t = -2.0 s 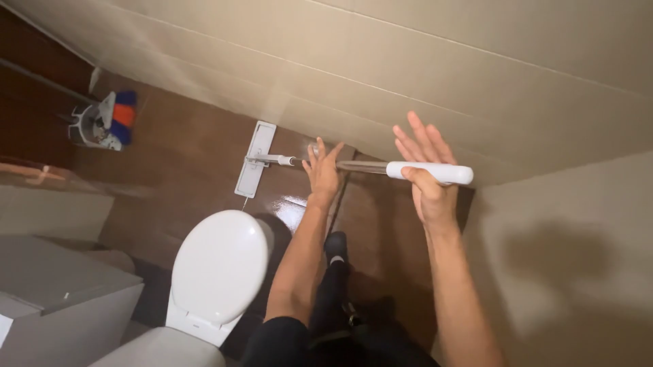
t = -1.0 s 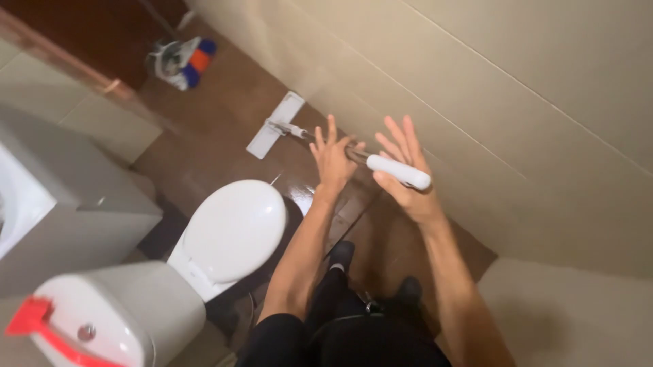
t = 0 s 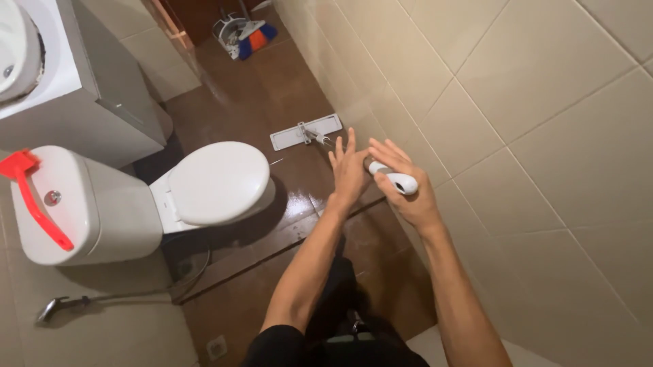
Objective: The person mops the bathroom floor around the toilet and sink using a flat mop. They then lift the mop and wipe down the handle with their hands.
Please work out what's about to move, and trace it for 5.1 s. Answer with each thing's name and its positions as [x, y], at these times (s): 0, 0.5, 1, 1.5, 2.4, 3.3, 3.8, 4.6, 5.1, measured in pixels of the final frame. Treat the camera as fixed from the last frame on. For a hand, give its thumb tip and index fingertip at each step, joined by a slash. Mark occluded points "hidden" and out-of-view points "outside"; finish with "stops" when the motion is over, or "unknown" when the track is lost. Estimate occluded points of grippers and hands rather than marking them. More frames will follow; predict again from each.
flat mop with metal pole and white grip: [329, 144] [309, 113] [302, 98] [315, 106] [317, 180] [257, 127] [252, 115] [291, 160] [332, 185]
left hand: [375, 161]/[377, 145] [343, 138]/[345, 126] [337, 129]/[332, 118] [354, 132]/[349, 129] [366, 179]/[363, 169] [302, 144]/[301, 135] [298, 138]/[296, 128] [342, 170]/[336, 150] [385, 174]/[376, 155]
right hand: [378, 177]/[373, 150] [341, 158]/[333, 137] [324, 150]/[322, 131] [347, 152]/[346, 131] [378, 192]/[375, 169] [290, 166]/[288, 141] [284, 151]/[286, 133] [337, 185]/[332, 169] [391, 206]/[387, 181]

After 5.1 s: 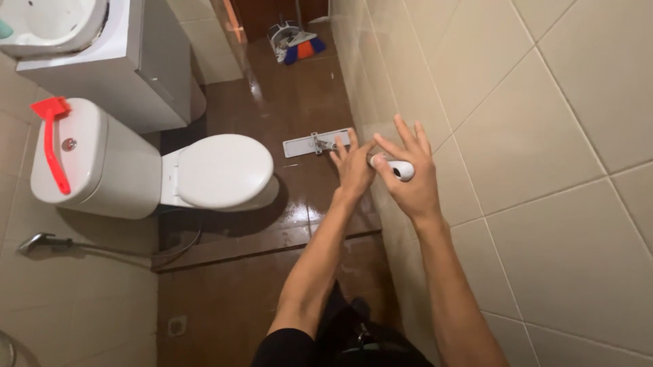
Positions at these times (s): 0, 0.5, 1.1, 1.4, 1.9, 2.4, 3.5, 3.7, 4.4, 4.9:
flat mop with metal pole and white grip: [333, 147] [325, 118] [307, 70] [305, 65] [314, 68] [314, 104] [322, 156] [315, 145] [279, 95] [267, 77]
left hand: [383, 154]/[379, 137] [363, 139]/[362, 108] [337, 102]/[344, 80] [337, 96]/[340, 83] [347, 107]/[341, 92] [354, 134]/[350, 123] [366, 171]/[365, 147] [356, 154]/[359, 137] [322, 112]/[319, 101] [305, 101]/[302, 92]
right hand: [378, 161]/[378, 137] [366, 139]/[364, 117] [336, 93]/[337, 76] [330, 93]/[331, 76] [328, 108]/[333, 90] [337, 141]/[340, 120] [371, 177]/[364, 159] [361, 162]/[356, 144] [309, 114]/[306, 99] [292, 100]/[289, 85]

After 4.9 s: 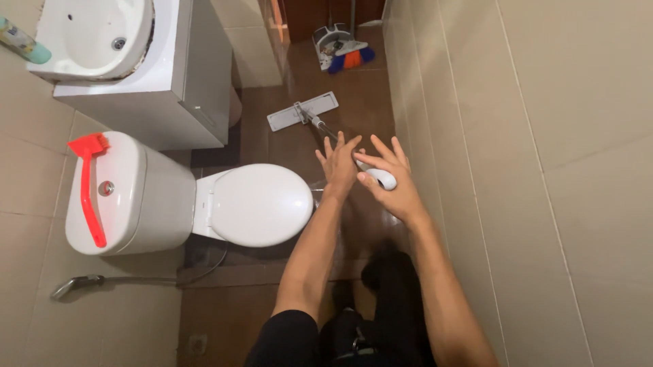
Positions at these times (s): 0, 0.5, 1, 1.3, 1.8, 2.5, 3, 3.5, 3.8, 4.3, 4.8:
flat mop with metal pole and white grip: [324, 128] [327, 102] [327, 96] [323, 108] [317, 156] [308, 154] [319, 121] [313, 100] [309, 91] [309, 104] [308, 138]
left hand: [362, 150]/[359, 137] [363, 125]/[361, 112] [362, 125]/[358, 122] [362, 137]/[357, 133] [360, 174]/[361, 167] [354, 170]/[360, 148] [356, 145]/[366, 132] [345, 125]/[353, 121] [339, 132]/[350, 113] [341, 137]/[341, 122] [347, 163]/[343, 146]
right hand: [358, 180]/[357, 157] [364, 141]/[366, 121] [361, 139]/[362, 120] [359, 159]/[360, 139] [367, 189]/[369, 167] [364, 169]/[363, 151] [367, 138]/[370, 126] [346, 133]/[350, 110] [345, 122]/[347, 110] [339, 136]/[342, 126] [346, 182]/[347, 171]

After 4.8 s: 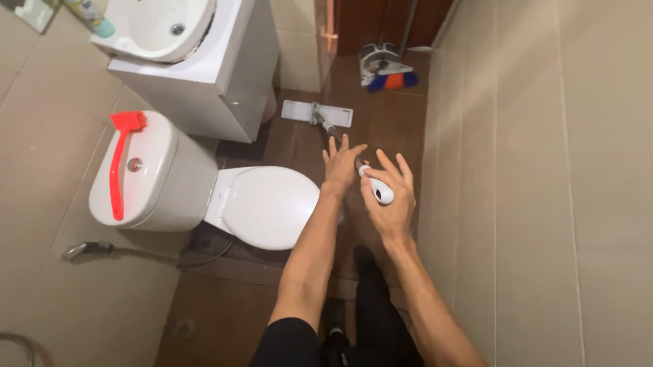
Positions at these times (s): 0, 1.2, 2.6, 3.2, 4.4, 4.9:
flat mop with metal pole and white grip: [333, 131] [373, 257] [374, 177] [361, 124] [350, 27] outside
left hand: [367, 162]/[365, 145] [404, 268]/[425, 247] [400, 183]/[407, 163] [380, 150]/[387, 124] outside outside
right hand: [364, 181]/[366, 171] [426, 353]/[430, 327] [410, 229]/[398, 201] [386, 159]/[381, 136] [378, 3]/outside [345, 3]/outside

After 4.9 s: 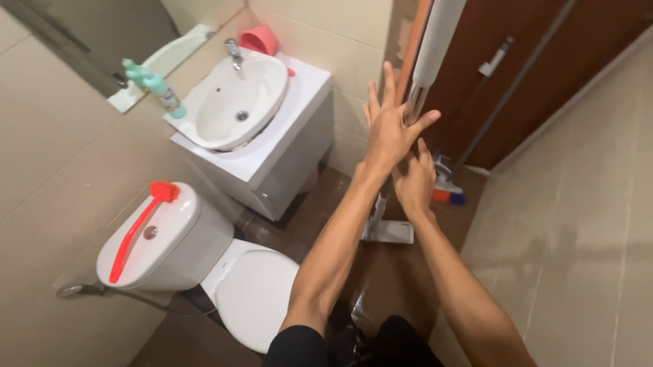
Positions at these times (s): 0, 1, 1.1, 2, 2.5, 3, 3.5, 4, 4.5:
flat mop with metal pole and white grip: [396, 163] [219, 143] [196, 151] outside outside outside outside outside outside
left hand: [438, 117]/[422, 101] [236, 144]/[223, 129] [212, 148]/[199, 134] outside outside outside outside outside outside
right hand: [391, 161]/[402, 144] [165, 106]/[149, 84] [125, 108]/[103, 86] outside outside outside outside outside outside

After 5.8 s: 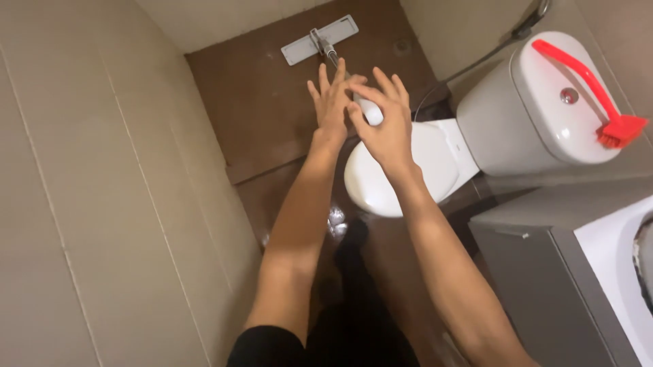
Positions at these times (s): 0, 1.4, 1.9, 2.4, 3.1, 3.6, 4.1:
flat mop with metal pole and white grip: [335, 60] [345, 86] [353, 147] [350, 131] [333, 14] outside outside
left hand: [360, 92]/[364, 78] [383, 100]/[381, 87] [415, 139]/[406, 111] [407, 106]/[402, 84] [370, 30]/[374, 16] [346, 23]/outside outside
right hand: [352, 108]/[353, 86] [376, 114]/[383, 88] [398, 140]/[405, 116] [401, 118]/[408, 93] [371, 13]/outside [334, 3]/outside outside

